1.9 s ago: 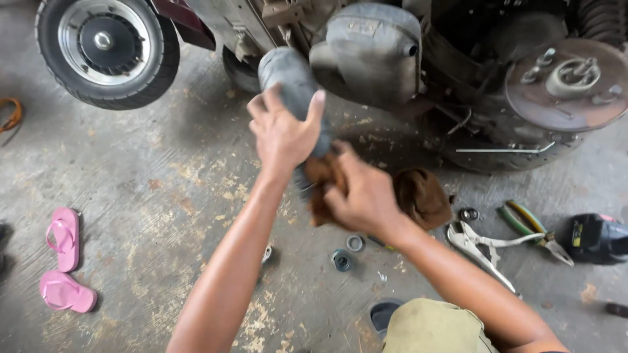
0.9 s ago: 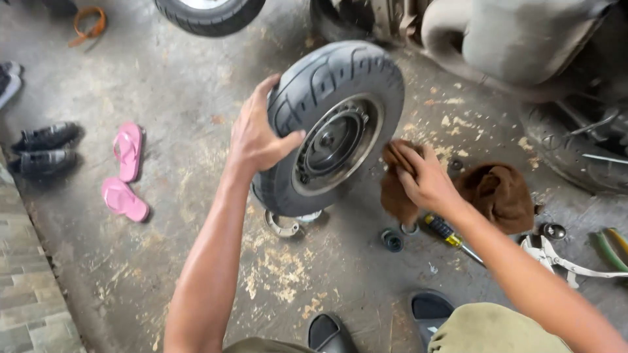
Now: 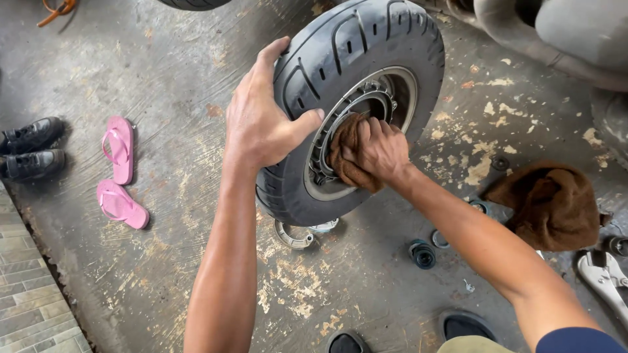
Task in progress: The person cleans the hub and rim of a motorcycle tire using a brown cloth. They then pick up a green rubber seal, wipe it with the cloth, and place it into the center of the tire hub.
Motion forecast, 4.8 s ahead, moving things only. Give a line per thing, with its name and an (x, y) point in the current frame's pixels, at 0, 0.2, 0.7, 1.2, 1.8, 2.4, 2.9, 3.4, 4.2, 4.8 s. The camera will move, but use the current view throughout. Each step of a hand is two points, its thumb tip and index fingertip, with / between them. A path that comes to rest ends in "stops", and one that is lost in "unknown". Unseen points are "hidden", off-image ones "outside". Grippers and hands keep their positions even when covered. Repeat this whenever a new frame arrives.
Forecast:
small brown cloth: (349, 155) (347, 158) (336, 161) (335, 157) (404, 221) (360, 145) (353, 133) (361, 135) (362, 118) (372, 164)
left hand: (314, 121)/(284, 42) (313, 117)/(283, 42) (310, 115)/(282, 44) (306, 120)/(280, 49) (302, 122)/(273, 51) (302, 114)/(268, 48) (307, 116)/(275, 54) (304, 120)/(273, 55) (304, 121)/(271, 59) (310, 124)/(275, 59)
right hand: (345, 143)/(366, 127) (342, 137)/(364, 131) (358, 143)/(356, 147) (355, 119)/(360, 137) (410, 188)/(394, 173) (322, 155)/(318, 136) (337, 138)/(335, 113) (339, 141)/(337, 112) (372, 134)/(373, 123) (370, 144)/(369, 132)

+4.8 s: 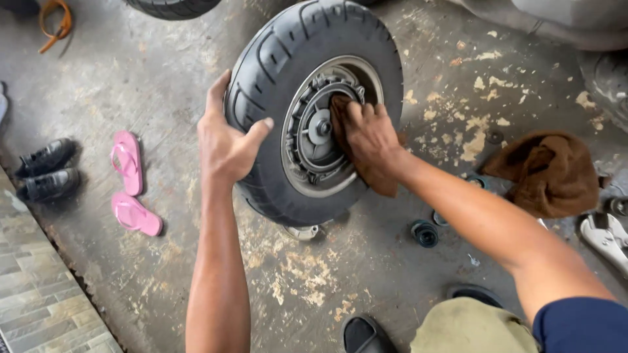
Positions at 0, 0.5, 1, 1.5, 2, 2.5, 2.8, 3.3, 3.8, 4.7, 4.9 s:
black scooter wheel with drum hub: (315, 111) (319, 113) (316, 112) (319, 120) (319, 120) (328, 117) (331, 114) (329, 118) (334, 120) (337, 119) (341, 118)
small brown cloth: (358, 149) (320, 197) (318, 166) (315, 162) (316, 166) (312, 162) (325, 208) (338, 209) (350, 154) (379, 201) (377, 203)
left hand: (272, 121)/(230, 65) (268, 142)/(229, 83) (261, 138)/(221, 83) (261, 152)/(222, 100) (266, 160)/(222, 117) (273, 152)/(225, 115) (272, 148)/(226, 115) (279, 147)/(231, 112) (293, 134)/(248, 98) (320, 125)/(268, 88) (326, 121)/(274, 81)
right hand: (354, 130)/(351, 118) (315, 172)/(323, 170) (318, 170)/(314, 162) (311, 167)/(302, 152) (319, 180)/(310, 156) (308, 175)/(299, 162) (324, 175)/(317, 162) (328, 183)/(323, 165) (350, 172)/(336, 156) (370, 167)/(349, 141) (372, 174)/(356, 145)

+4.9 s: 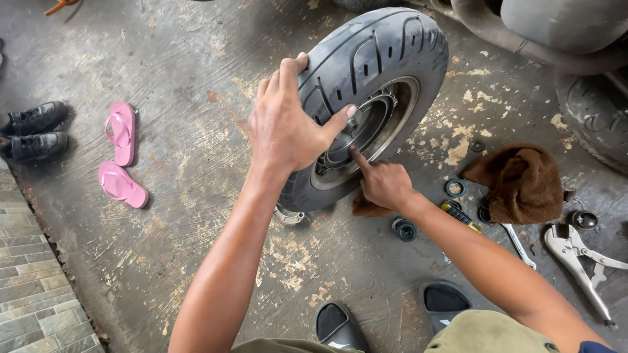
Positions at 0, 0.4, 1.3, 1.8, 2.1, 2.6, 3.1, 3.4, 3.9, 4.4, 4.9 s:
black scooter wheel with drum hub: (360, 110) (361, 110) (366, 109) (359, 142) (363, 142) (368, 128) (360, 112) (357, 108) (364, 110) stops
small brown cloth: (369, 204) (371, 203) (399, 198) (410, 208) (416, 191) (395, 177) (383, 186) (379, 186) (378, 190) (382, 192) (394, 170)
left hand: (344, 111)/(301, 63) (345, 111)/(301, 63) (332, 162)/(288, 70) (365, 128)/(329, 39) (376, 132)/(329, 63) (368, 101)/(323, 46) (356, 92)/(315, 40) (358, 88)/(315, 36) (370, 89)/(330, 32) (362, 89)/(318, 34) (361, 87)/(319, 33)
right hand: (368, 176)/(357, 145) (371, 174)/(358, 145) (423, 165)/(411, 168) (435, 183)/(421, 174) (435, 176)/(429, 174) (397, 154)/(412, 138) (365, 144)/(361, 125) (361, 141)/(357, 128) (364, 148)/(359, 130) (380, 131)/(368, 113) (344, 163)/(342, 145)

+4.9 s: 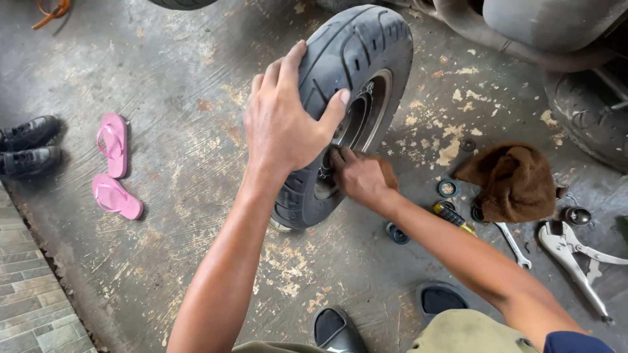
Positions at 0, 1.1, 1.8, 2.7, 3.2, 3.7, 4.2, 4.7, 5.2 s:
small brown cloth: (385, 175) (389, 191) (362, 218) (354, 207) (362, 191) (361, 190) (363, 169) (366, 186) (370, 183)
left hand: (339, 97)/(295, 46) (314, 123)/(280, 73) (302, 139)/(268, 91) (310, 126)/(275, 80) (299, 125)/(265, 81) (312, 125)/(277, 80) (299, 119)/(264, 77) (300, 123)/(265, 83) (292, 119)/(256, 81)
right hand: (335, 170)/(332, 151) (338, 175)/(332, 161) (329, 183)/(324, 171) (337, 165)/(340, 137) (324, 166)/(331, 142) (320, 170)/(318, 158) (376, 150)/(372, 139) (326, 147)/(332, 125) (328, 143)/(338, 128)

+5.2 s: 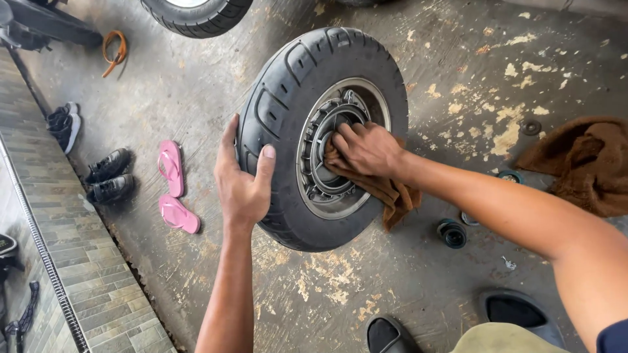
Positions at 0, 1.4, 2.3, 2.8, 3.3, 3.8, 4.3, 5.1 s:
small brown cloth: (385, 190) (398, 170) (403, 162) (384, 166) (386, 165) (398, 164) (390, 176) (392, 180)
right hand: (334, 154)/(344, 136) (338, 129)/(331, 117) (333, 136)/(330, 132) (366, 140)/(365, 130) (366, 131)/(365, 121) (321, 157)/(316, 146) (333, 203)/(324, 195) (329, 196)/(335, 195)

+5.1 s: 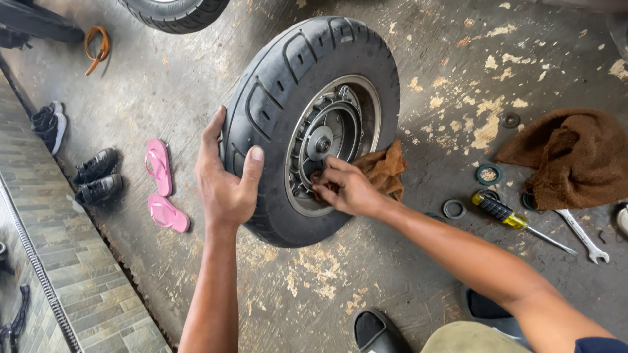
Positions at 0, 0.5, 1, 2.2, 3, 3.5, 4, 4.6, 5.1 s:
small brown cloth: (381, 170) (382, 169) (397, 176) (392, 160) (381, 176) (385, 176) (395, 177) (384, 183) (384, 158)
left hand: (258, 149)/(221, 107) (253, 158)/(217, 116) (251, 156)/(215, 113) (258, 154)/(217, 116) (253, 155)/(211, 119) (257, 155)/(214, 119) stops
right hand: (317, 189)/(323, 188) (318, 191)/(325, 192) (350, 165)/(344, 165) (350, 122)/(354, 113) (377, 149)/(366, 143) (357, 130)/(364, 117) (355, 155)/(350, 148) (375, 171)/(371, 166) (383, 134)/(383, 120)

